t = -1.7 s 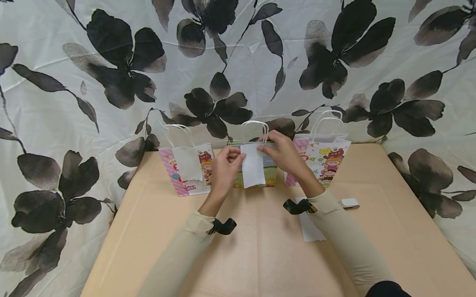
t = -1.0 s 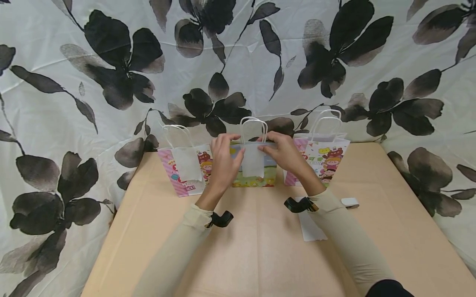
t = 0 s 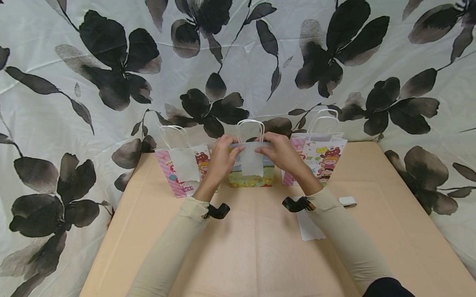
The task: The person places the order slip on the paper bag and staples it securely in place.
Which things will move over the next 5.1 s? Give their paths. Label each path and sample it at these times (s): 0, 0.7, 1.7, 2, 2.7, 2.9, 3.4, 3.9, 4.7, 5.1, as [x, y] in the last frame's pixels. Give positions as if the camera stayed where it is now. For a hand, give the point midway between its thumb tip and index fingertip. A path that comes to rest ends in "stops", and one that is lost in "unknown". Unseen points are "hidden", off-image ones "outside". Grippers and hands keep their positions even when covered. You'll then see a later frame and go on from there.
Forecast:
right hand: [255, 147] [254, 146] [269, 147] [286, 153] [317, 182] [325, 186] [341, 195] [347, 199] [348, 201] [348, 203]

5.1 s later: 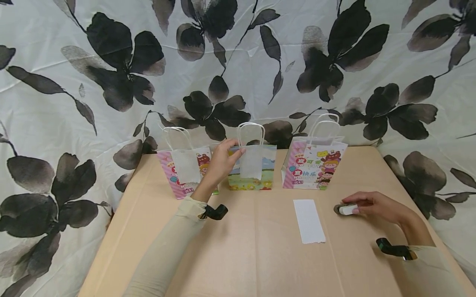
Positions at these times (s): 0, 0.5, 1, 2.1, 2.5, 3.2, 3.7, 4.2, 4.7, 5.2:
small white stapler: [346, 210] [345, 203] [343, 186] [313, 162] [297, 149] [281, 125] [264, 126] [253, 136] stops
right hand: [348, 206] [347, 203] [344, 187] [315, 160] [301, 144] [284, 120] [266, 120] [253, 129] [251, 133] [251, 134]

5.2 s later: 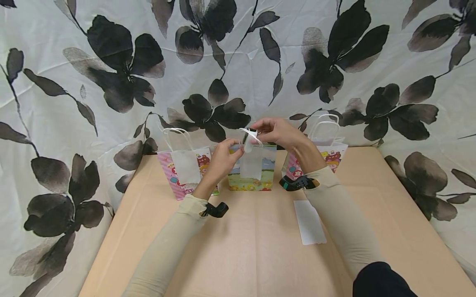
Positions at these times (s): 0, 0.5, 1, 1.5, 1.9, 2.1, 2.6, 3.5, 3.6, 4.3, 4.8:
right hand: [250, 135] [252, 131] [247, 150] [249, 148] [248, 148] [248, 148] [248, 148] [249, 148] [249, 148] [248, 147] [248, 136]

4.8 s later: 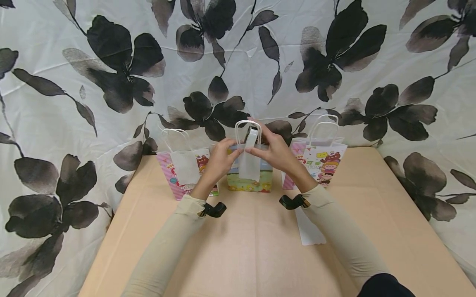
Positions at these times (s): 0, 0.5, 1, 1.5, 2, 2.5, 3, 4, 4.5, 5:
small white stapler: [251, 140] [255, 137] [258, 138] [283, 134] [302, 155] [323, 180] [338, 194] [351, 204] stops
left hand: [241, 148] [243, 149] [242, 151] [242, 150] [241, 147] [233, 145] [227, 148] [258, 188] [275, 195] [287, 197]
right hand: [247, 135] [249, 132] [257, 139] [282, 136] [300, 157] [320, 182] [334, 197] [349, 206] [349, 179] [342, 152]

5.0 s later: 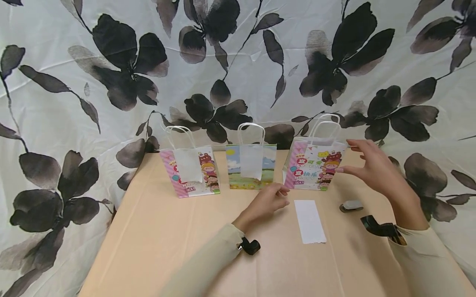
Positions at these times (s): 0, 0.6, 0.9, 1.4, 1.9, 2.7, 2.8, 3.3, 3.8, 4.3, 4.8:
white paper order slip: [310, 221] [310, 221] [310, 220] [309, 218] [309, 193] [313, 170] [313, 169] [313, 162] stops
left hand: [288, 198] [299, 203] [299, 200] [299, 200] [301, 183] [309, 155] [310, 154] [308, 151] [308, 142] [309, 147] [311, 148]
right hand: [344, 155] [335, 147] [335, 148] [333, 148] [331, 147] [328, 146] [326, 147] stops

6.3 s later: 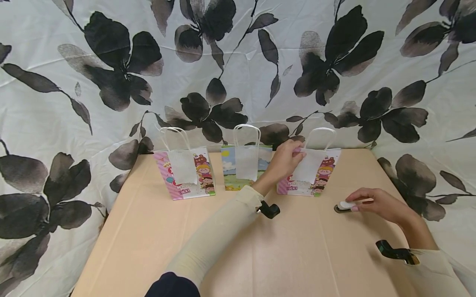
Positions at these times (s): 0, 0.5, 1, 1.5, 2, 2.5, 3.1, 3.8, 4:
small white stapler: [345, 206] [345, 208] [346, 209] [348, 211] [351, 192] [353, 171] [357, 144] [331, 130] [325, 134]
right hand: [350, 204] [349, 204] [348, 206] [350, 212] [350, 194] [353, 173] [360, 140] [332, 128] [326, 131]

